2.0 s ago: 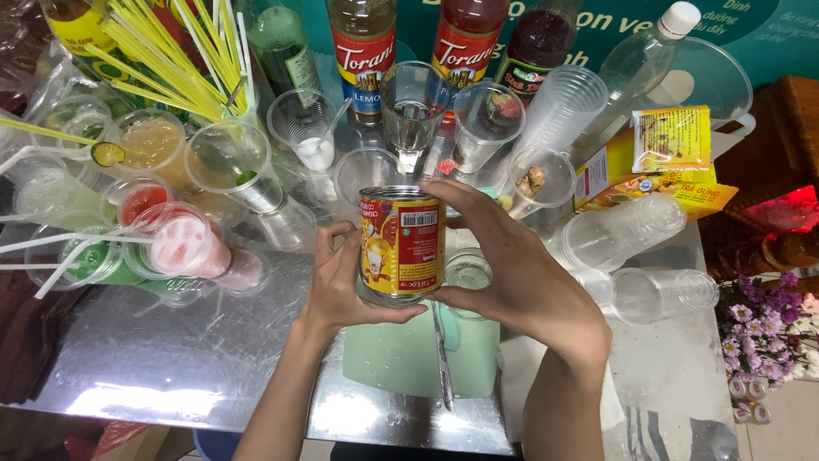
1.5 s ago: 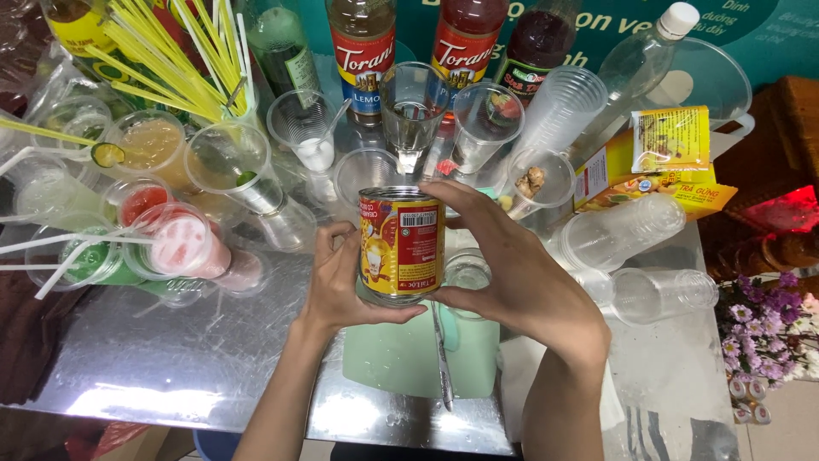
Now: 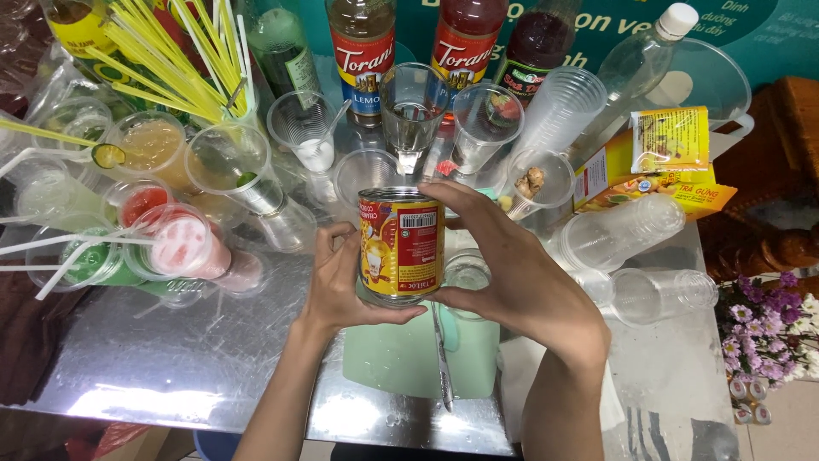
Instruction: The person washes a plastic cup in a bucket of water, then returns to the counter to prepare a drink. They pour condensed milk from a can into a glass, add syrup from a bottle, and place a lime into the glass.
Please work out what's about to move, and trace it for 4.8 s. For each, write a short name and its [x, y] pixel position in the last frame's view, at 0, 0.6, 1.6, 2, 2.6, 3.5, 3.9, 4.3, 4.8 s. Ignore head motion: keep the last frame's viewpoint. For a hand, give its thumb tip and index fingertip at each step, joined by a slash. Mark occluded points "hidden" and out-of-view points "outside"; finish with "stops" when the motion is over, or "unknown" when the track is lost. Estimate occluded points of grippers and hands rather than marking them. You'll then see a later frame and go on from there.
red and yellow condensed milk can: [401, 246] [400, 245] [404, 245] [417, 233] [451, 235] [477, 236] [473, 234] [466, 236] [451, 234]
clear drinking glass: [389, 300] [389, 299] [391, 298] [394, 284] [401, 294] [394, 285] [393, 284] [391, 283] [389, 273]
left hand: [425, 311]/[376, 234] [425, 310]/[376, 233] [425, 312]/[377, 232] [423, 311]/[375, 225] [427, 329]/[393, 248] [431, 324]/[394, 242] [432, 323]/[393, 240] [432, 322]/[392, 239] [426, 311]/[383, 223]
right hand: [432, 293]/[424, 190] [427, 295]/[425, 189] [430, 296]/[427, 188] [437, 293]/[449, 182] [478, 298]/[502, 182] [504, 308]/[557, 190] [500, 305]/[548, 186] [496, 305]/[540, 187] [479, 299]/[513, 179]

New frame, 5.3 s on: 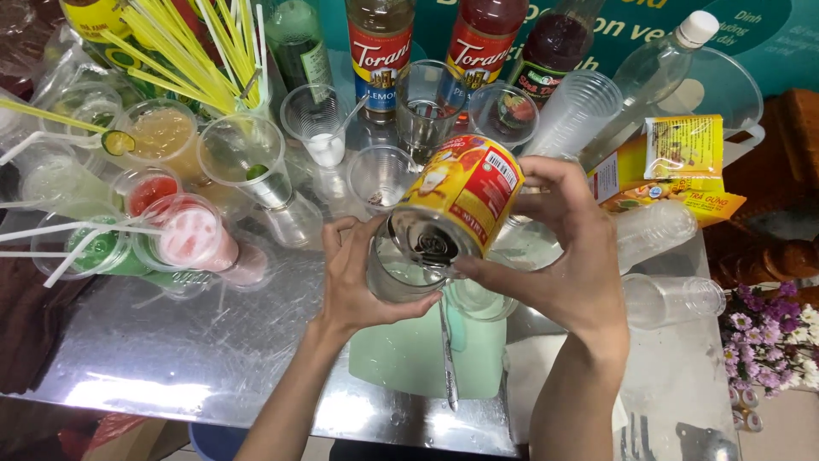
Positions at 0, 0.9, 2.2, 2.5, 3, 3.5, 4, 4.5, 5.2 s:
red and yellow condensed milk can: [456, 205] [472, 208] [468, 211] [471, 208] [470, 205] [513, 176] [478, 184] [451, 208] [443, 201]
clear drinking glass: [404, 271] [417, 270] [418, 271] [417, 270] [416, 269] [416, 290] [406, 305] [410, 306] [413, 289]
left hand: [437, 296]/[385, 218] [442, 310]/[391, 229] [441, 314]/[392, 231] [442, 312]/[391, 229] [442, 312]/[391, 229] [431, 324]/[399, 250] [422, 305]/[392, 257] [414, 288]/[394, 255] [438, 314]/[400, 242]
right hand: [459, 261]/[512, 170] [517, 205]/[517, 181] [500, 209]/[514, 194] [492, 215]/[517, 188] [489, 221]/[513, 184] [571, 164]/[526, 172] [505, 165]/[499, 208] [477, 181]/[480, 210] [494, 162]/[499, 148]

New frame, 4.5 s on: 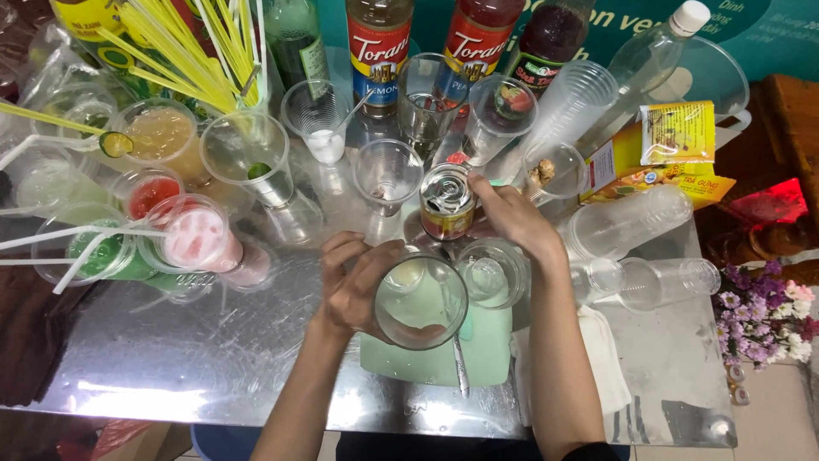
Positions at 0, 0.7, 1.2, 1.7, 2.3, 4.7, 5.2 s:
clear drinking glass: [420, 301] [419, 284] [418, 272] [413, 273] [414, 272] [414, 281] [414, 281]
green glass bottle with black cap: [297, 44] [297, 44] [297, 44] [297, 44] [297, 44] [297, 44] outside
left hand: [422, 284]/[401, 251] [444, 308]/[405, 238] [441, 312]/[404, 233] [436, 319]/[402, 233] [432, 333]/[401, 228] [378, 278]/[348, 233] [370, 272]/[347, 232]
right hand: [473, 175]/[477, 203] [492, 155]/[497, 141] [423, 137]/[473, 46] [409, 143]/[445, 69] [409, 137]/[456, 41] outside outside

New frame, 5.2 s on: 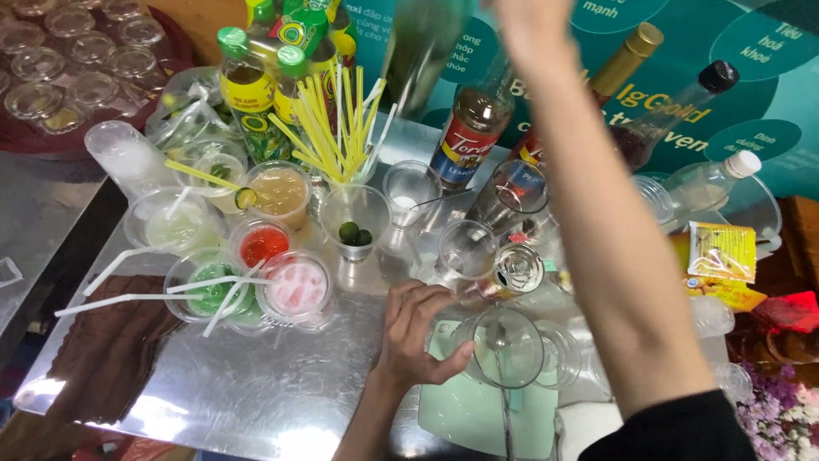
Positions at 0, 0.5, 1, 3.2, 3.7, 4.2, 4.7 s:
green glass bottle with black cap: [422, 45] [500, 231] [586, 436] [406, 101] [405, 120] stops
Torani lemon syrup bottle: [473, 125] [473, 125] [473, 125] [473, 125] [473, 125] [520, 89] [639, 360]
left hand: [473, 340]/[453, 301] [443, 306]/[433, 283] outside/[508, 403] unknown

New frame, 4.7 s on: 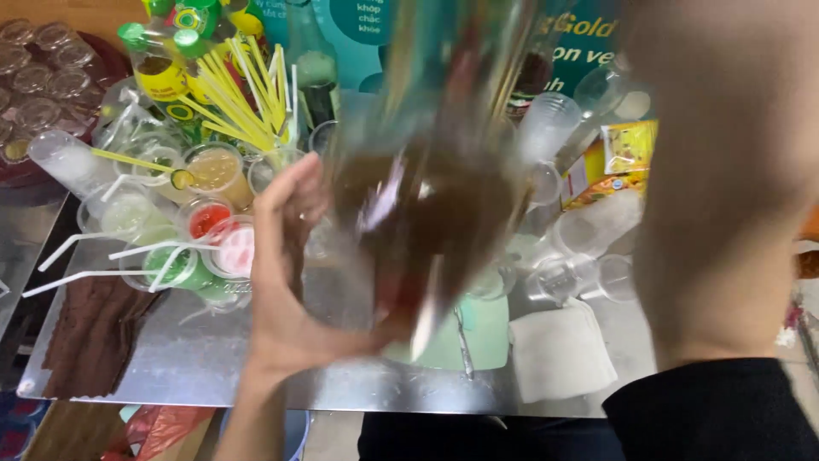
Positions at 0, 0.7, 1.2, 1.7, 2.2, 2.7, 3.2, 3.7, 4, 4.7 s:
Torani lemon syrup bottle: [429, 192] [341, 306] [340, 323] [345, 319] [364, 334] [329, 314] [301, 310] [269, 316] stops
gold bottle cap: hidden [442, 216] [445, 246] [445, 245] [445, 244] [445, 242] [478, 225] [485, 242] stops
left hand: [405, 326]/[304, 158] [352, 347]/[291, 290] [333, 373]/[295, 303] [350, 358]/[298, 310] [371, 387]/[330, 305] [336, 347]/[279, 296] [298, 330]/[257, 291] [252, 333]/[240, 288] [250, 336]/[236, 288] [246, 329]/[244, 288]
right hand: [333, 87]/[375, 76] [421, 234]/[457, 240] [434, 260]/[442, 258] [427, 221]/[444, 225] [411, 243]/[447, 269] [461, 285]/[432, 226] [474, 242]/[467, 214] [491, 256]/[479, 229] [492, 258]/[482, 230] [494, 261]/[489, 225]

